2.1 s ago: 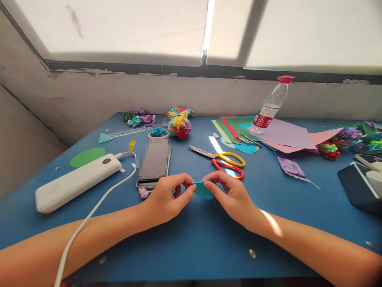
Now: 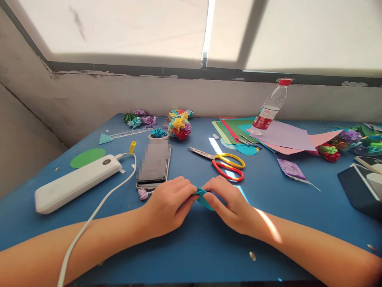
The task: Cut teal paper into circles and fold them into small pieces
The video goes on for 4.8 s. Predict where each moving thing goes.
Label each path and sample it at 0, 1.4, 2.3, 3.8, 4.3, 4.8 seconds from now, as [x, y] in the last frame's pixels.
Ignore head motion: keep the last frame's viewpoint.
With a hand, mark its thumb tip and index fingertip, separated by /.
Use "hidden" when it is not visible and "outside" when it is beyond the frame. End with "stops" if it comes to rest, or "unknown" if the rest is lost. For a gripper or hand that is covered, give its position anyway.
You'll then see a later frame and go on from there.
small teal paper circle: [204, 199] [205, 194] [208, 200] [204, 188] [205, 194] [205, 194]
left hand: [194, 196]/[197, 198] [199, 201]/[190, 207] [192, 200]/[197, 206] [191, 193]/[203, 190] [194, 191]/[200, 180] [196, 192]/[199, 192]
right hand: [206, 194]/[201, 198] [204, 186]/[208, 196] [218, 188]/[213, 166] [209, 194]/[202, 187] [208, 189]/[208, 197] [207, 191]/[208, 197]

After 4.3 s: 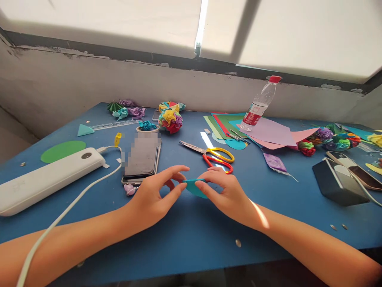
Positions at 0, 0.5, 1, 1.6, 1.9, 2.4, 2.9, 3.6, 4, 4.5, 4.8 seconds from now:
small teal paper circle: [195, 187] [195, 188] [196, 196] [194, 208] [194, 206] [196, 200] [194, 193] [193, 185] [193, 184] [192, 187] [188, 197]
left hand: [184, 185]/[190, 174] [186, 186]/[189, 186] [185, 191]/[189, 196] [186, 200]/[181, 212] [186, 203]/[179, 214] [184, 194]/[187, 196] [184, 192]/[185, 191] [191, 188]/[191, 196] [187, 187]/[197, 190] [185, 187]/[194, 193] [182, 189]/[181, 203]
right hand: [197, 183]/[198, 190] [197, 185]/[198, 190] [197, 189]/[195, 192] [196, 198]/[195, 205] [194, 198]/[199, 205] [197, 190]/[215, 203] [196, 192]/[209, 201] [205, 198]/[196, 197] [202, 204]/[192, 203] [200, 204]/[194, 202] [200, 206]/[195, 205]

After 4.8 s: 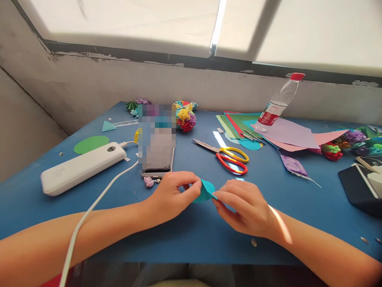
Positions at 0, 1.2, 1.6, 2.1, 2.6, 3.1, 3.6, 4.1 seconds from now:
small teal paper circle: [205, 191] [209, 198] [210, 194] [211, 212] [208, 192] [207, 171] [205, 172] [209, 174]
left hand: [199, 183]/[198, 197] [208, 195]/[206, 206] [205, 191]/[197, 207] [206, 202]/[190, 210] [212, 189]/[204, 203] [216, 168]/[213, 183] [207, 164]/[208, 184] [206, 168]/[198, 179]
right hand: [217, 202]/[213, 200] [210, 189]/[210, 190] [210, 185]/[210, 190] [208, 197]/[212, 205] [205, 181]/[206, 189] [207, 162]/[208, 177] [210, 164]/[210, 182] [214, 166]/[221, 178]

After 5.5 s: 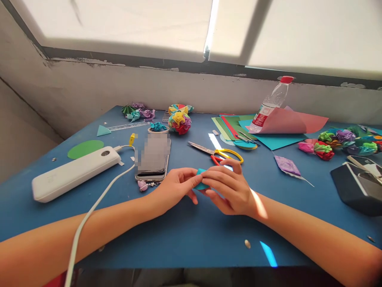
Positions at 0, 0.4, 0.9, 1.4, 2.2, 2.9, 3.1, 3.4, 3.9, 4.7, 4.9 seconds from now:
small teal paper circle: [201, 179] [207, 182] [209, 185] [206, 177] [211, 191] [215, 193] [218, 191] [215, 189] [209, 176] [208, 173] [206, 171]
left hand: [207, 178]/[210, 182] [205, 181]/[205, 187] [206, 183]/[202, 196] [202, 180]/[198, 195] [205, 194]/[199, 208] [204, 196]/[200, 209] [205, 198]/[199, 211] [201, 186]/[203, 191] [200, 182]/[199, 182] [198, 180]/[194, 189] [197, 179]/[192, 188]
right hand: [208, 189]/[203, 183] [205, 176]/[207, 176] [206, 177]/[207, 180] [203, 180]/[204, 178] [208, 191]/[212, 201] [207, 191]/[212, 203] [207, 192]/[221, 204] [207, 188]/[219, 199] [210, 180]/[198, 179] [211, 178]/[200, 167] [211, 178]/[199, 167]

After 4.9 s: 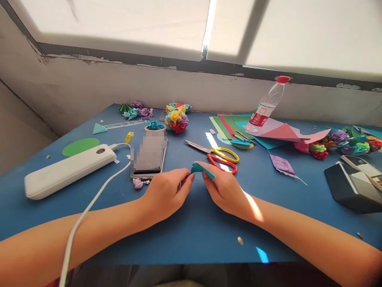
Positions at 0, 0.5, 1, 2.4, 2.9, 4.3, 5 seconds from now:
small teal paper circle: [201, 169] [201, 170] [200, 178] [198, 167] [197, 167] [203, 185] [196, 186]
left hand: [192, 177]/[187, 187] [193, 178]/[193, 181] [198, 179]/[202, 187] [196, 172]/[200, 181] [198, 177]/[197, 184] [195, 188]/[192, 197] [199, 191]/[190, 198]
right hand: [206, 176]/[194, 165] [204, 175]/[195, 173] [204, 182]/[190, 166] [200, 186]/[194, 174] [201, 184]/[192, 172] [200, 183]/[200, 183] [202, 182]/[201, 184]

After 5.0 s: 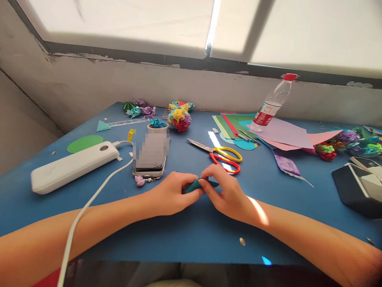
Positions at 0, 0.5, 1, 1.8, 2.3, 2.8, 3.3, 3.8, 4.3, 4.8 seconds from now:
small teal paper circle: [198, 185] [192, 189] [200, 189] [199, 172] [198, 170] [201, 172] [199, 172] [197, 171] [195, 174] [201, 178]
left hand: [201, 190]/[191, 197] [197, 194]/[191, 203] [203, 182]/[194, 199] [192, 171]/[193, 168] [191, 173]/[194, 166] [202, 177]/[203, 173] [203, 172]/[206, 172] [197, 164]/[203, 174] [200, 172]/[199, 179] [200, 178]/[194, 188]
right hand: [203, 181]/[203, 182] [203, 186]/[204, 194] [203, 181]/[209, 198] [204, 173]/[215, 188] [205, 175]/[215, 190] [206, 176]/[206, 173] [205, 171]/[194, 161] [199, 180]/[189, 164] [200, 174]/[193, 163] [201, 174]/[200, 176]

